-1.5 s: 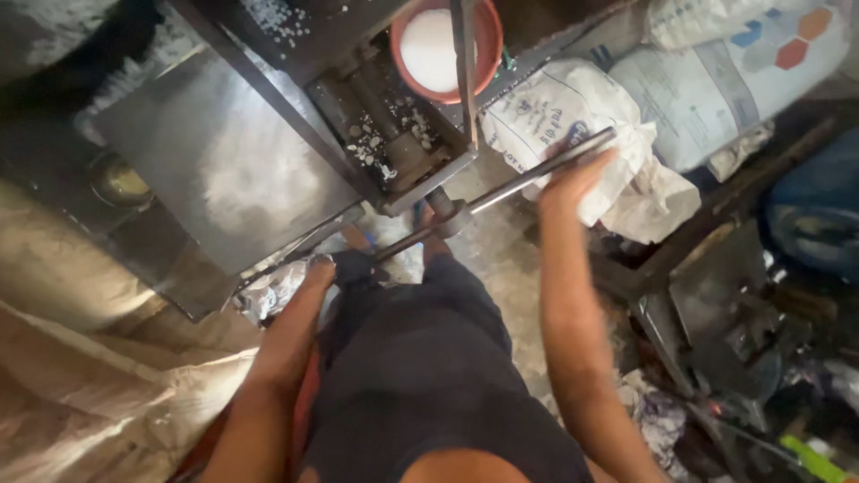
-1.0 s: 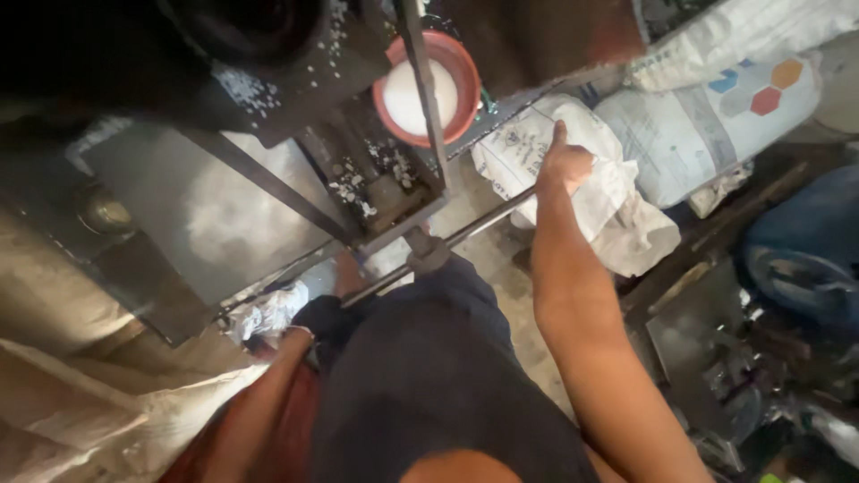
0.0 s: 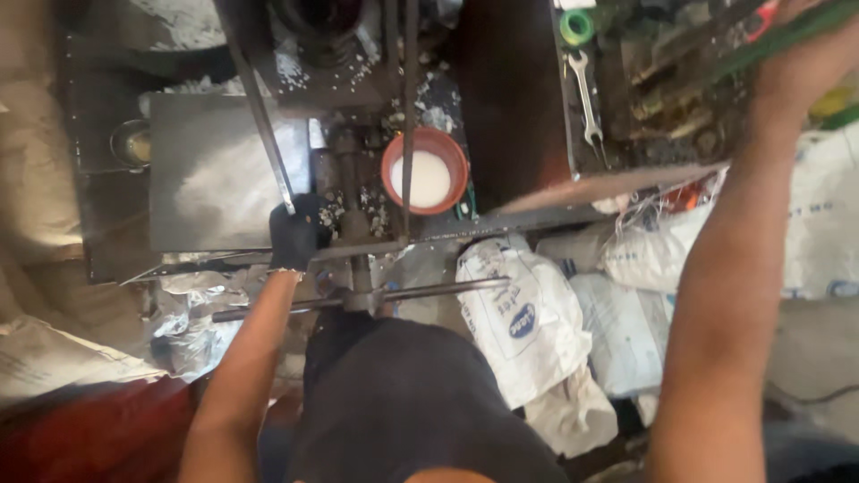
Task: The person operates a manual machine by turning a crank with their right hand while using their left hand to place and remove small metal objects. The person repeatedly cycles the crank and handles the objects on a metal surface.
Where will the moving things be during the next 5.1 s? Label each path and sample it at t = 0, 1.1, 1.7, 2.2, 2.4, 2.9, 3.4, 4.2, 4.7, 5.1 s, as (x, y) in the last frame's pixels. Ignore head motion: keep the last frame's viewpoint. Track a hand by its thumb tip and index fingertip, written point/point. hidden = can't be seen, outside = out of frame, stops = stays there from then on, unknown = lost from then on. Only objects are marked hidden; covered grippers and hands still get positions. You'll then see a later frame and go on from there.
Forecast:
green-handled control lever: hidden (811, 103) (817, 98) (822, 93) (824, 91) (819, 114) hidden hidden hidden hidden
left hand: (307, 208)/(319, 202) (312, 199)/(319, 200) (310, 200)/(317, 198) (306, 201)/(313, 200) (310, 202)/(318, 200) (300, 212)/(299, 205) (272, 320)/(258, 313) (280, 307)/(269, 303) (216, 308)/(210, 306) (210, 280)/(221, 279)

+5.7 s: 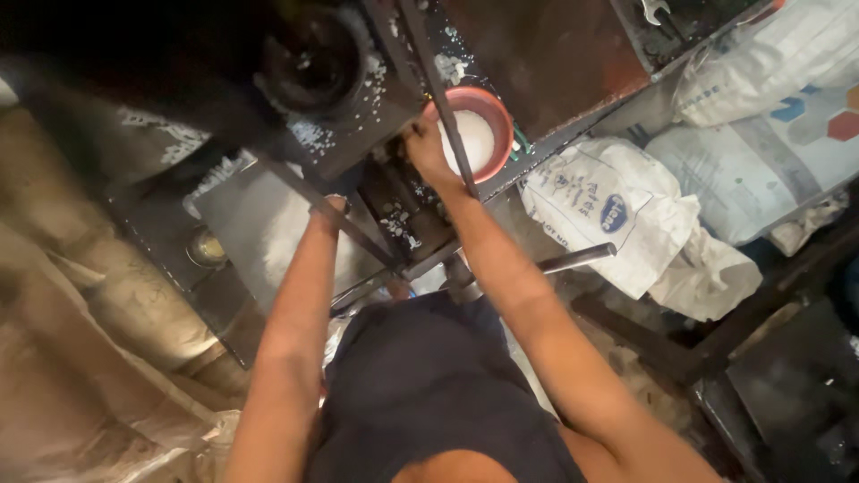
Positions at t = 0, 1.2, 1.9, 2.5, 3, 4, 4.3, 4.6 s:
steel mold half with guide pins: hidden (269, 236) (271, 238) (265, 245) (295, 249) (281, 246) (288, 257) (291, 253)
steel mold half block: hidden (285, 241) (285, 244) (296, 256) (328, 226) (300, 245) (303, 258) (307, 241)
left hand: (359, 159)/(344, 150) (285, 254)/(249, 238) (272, 257)/(252, 249) (287, 312)/(280, 297) (330, 240)/(324, 227) (306, 270)/(273, 228) (320, 275)/(275, 240) (270, 230)/(295, 221)
right hand: (404, 128)/(399, 131) (389, 139)/(385, 134) (391, 198)/(390, 190) (292, 283)/(299, 224) (364, 263)/(362, 253) (414, 201)/(415, 190) (406, 197)/(421, 204) (404, 200)/(420, 208)

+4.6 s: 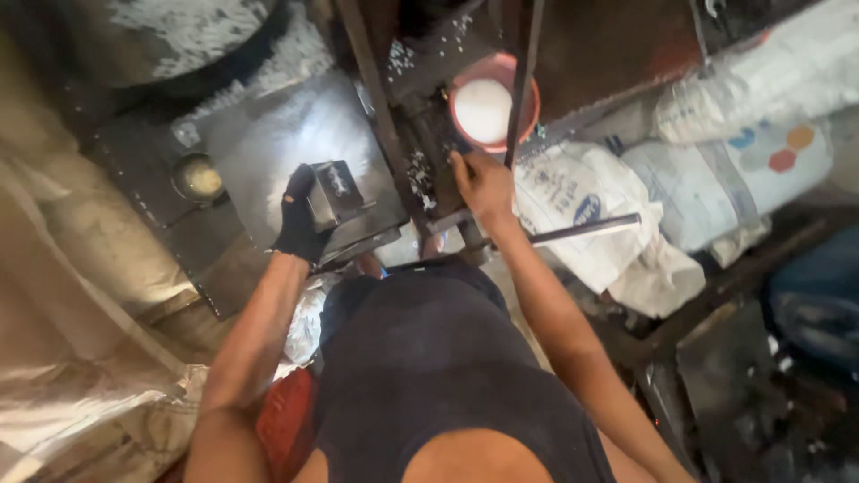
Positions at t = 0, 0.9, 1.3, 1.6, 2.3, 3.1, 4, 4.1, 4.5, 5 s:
steel mold half with guide pins: (318, 199) (345, 191) (289, 196) (272, 177) (274, 181) (295, 217) (283, 199) stops
steel mold half block: (341, 188) (355, 197) (315, 197) (296, 195) (294, 200) (293, 205) hidden hidden hidden (323, 208)
left hand: (307, 169)/(329, 165) (355, 203)/(343, 164) (306, 212)/(279, 165) (275, 181)/(268, 167) (259, 188)/(262, 180) (316, 225)/(256, 208) (367, 139)/(353, 119) (368, 123)/(357, 107) (357, 173)/(344, 160) (264, 244)/(249, 230)
right hand: (453, 157)/(465, 168) (447, 168)/(454, 170) (383, 223)/(381, 218) (308, 201)/(313, 208) (343, 211)/(341, 213) (313, 185)/(265, 174) (444, 181)/(447, 179) (442, 182)/(447, 177) (423, 197)/(424, 192) (312, 219)/(334, 184)

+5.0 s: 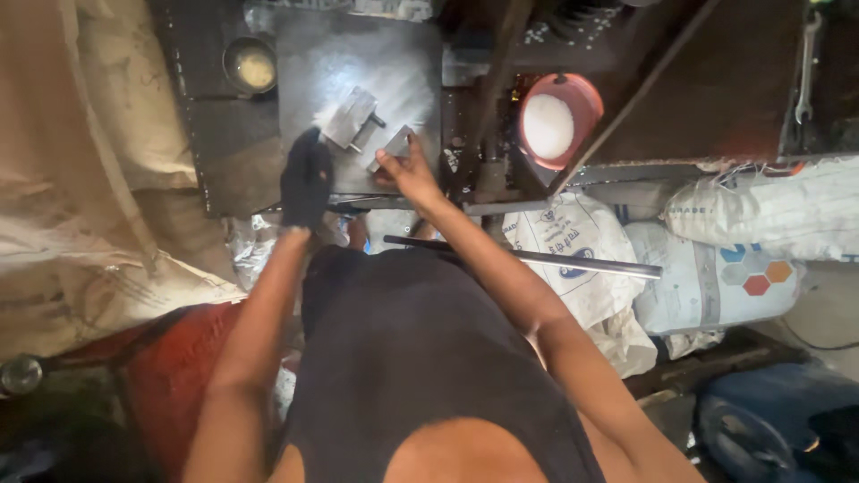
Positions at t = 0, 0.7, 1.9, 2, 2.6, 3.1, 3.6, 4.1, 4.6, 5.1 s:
steel T-bar crank handle: (510, 255) (510, 255) (510, 255) (510, 255) (466, 259) (473, 257) (478, 251) (492, 245) stops
steel mold half with guide pins: (349, 117) (401, 100) hidden hidden hidden hidden hidden hidden hidden hidden
steel mold half block: (392, 149) (410, 107) hidden hidden hidden hidden hidden hidden hidden hidden
left hand: (331, 154)/(322, 134) (405, 133)/(387, 88) (481, 75)/(481, 51) (458, 82)/(462, 71) (346, 225)/(351, 216) (378, 260)/(368, 246) (401, 255)/(394, 227) (438, 217)/(438, 209) (471, 151)/(486, 139) (480, 150)/(487, 154)
right hand: (382, 153)/(409, 132) (508, 173)/(509, 168) (523, 152)/(526, 155) (523, 161)/(527, 164) (482, 258)/(484, 257) (659, 273)/(640, 256) (644, 214)/(640, 239) (642, 202)/(636, 218) outside outside

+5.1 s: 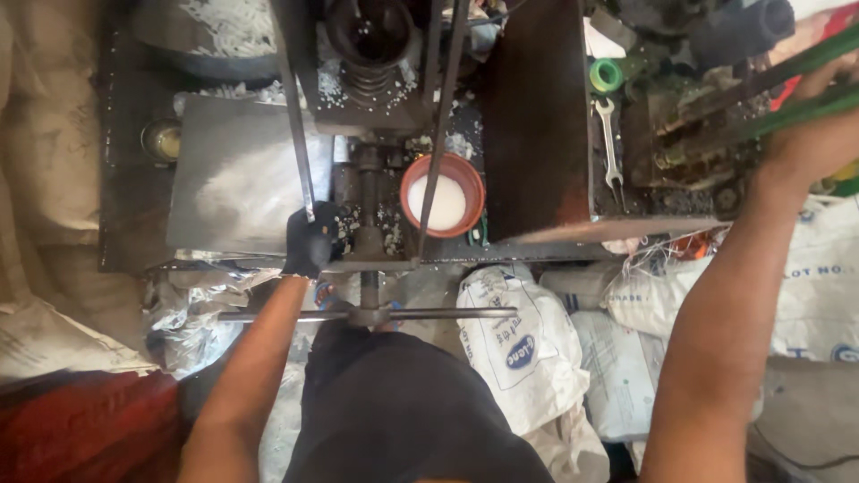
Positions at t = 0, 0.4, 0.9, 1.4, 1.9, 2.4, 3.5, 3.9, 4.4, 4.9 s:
green-handled control lever: (840, 174) (843, 184) (835, 190) (834, 198) (833, 208) (832, 222) (838, 176) stops
right hand: (831, 70)/(818, 83) (847, 79)/(833, 88) (826, 100)/(824, 105) (835, 98)/(818, 104) (842, 79)/(840, 79) (826, 202)/(809, 204) unknown

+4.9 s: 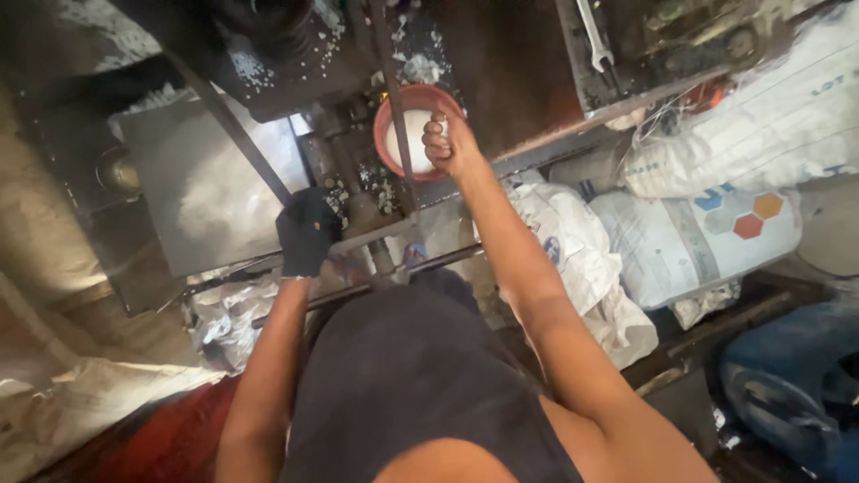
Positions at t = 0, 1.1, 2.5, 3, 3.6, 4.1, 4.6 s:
steel T-bar crank handle: (387, 279) (387, 279) (387, 279) (387, 279) (389, 287) (395, 274) (405, 271)
left hand: (317, 196)/(325, 191) (332, 193)/(335, 194) (325, 200)/(327, 194) (328, 212)/(325, 209) (301, 331)/(294, 329) (300, 312)/(293, 306) (309, 306)/(302, 299)
right hand: (440, 102)/(442, 117) outside (675, 101)/(677, 84) outside (674, 119)/(669, 110) (545, 196)/(538, 216) (313, 326)/(313, 329)

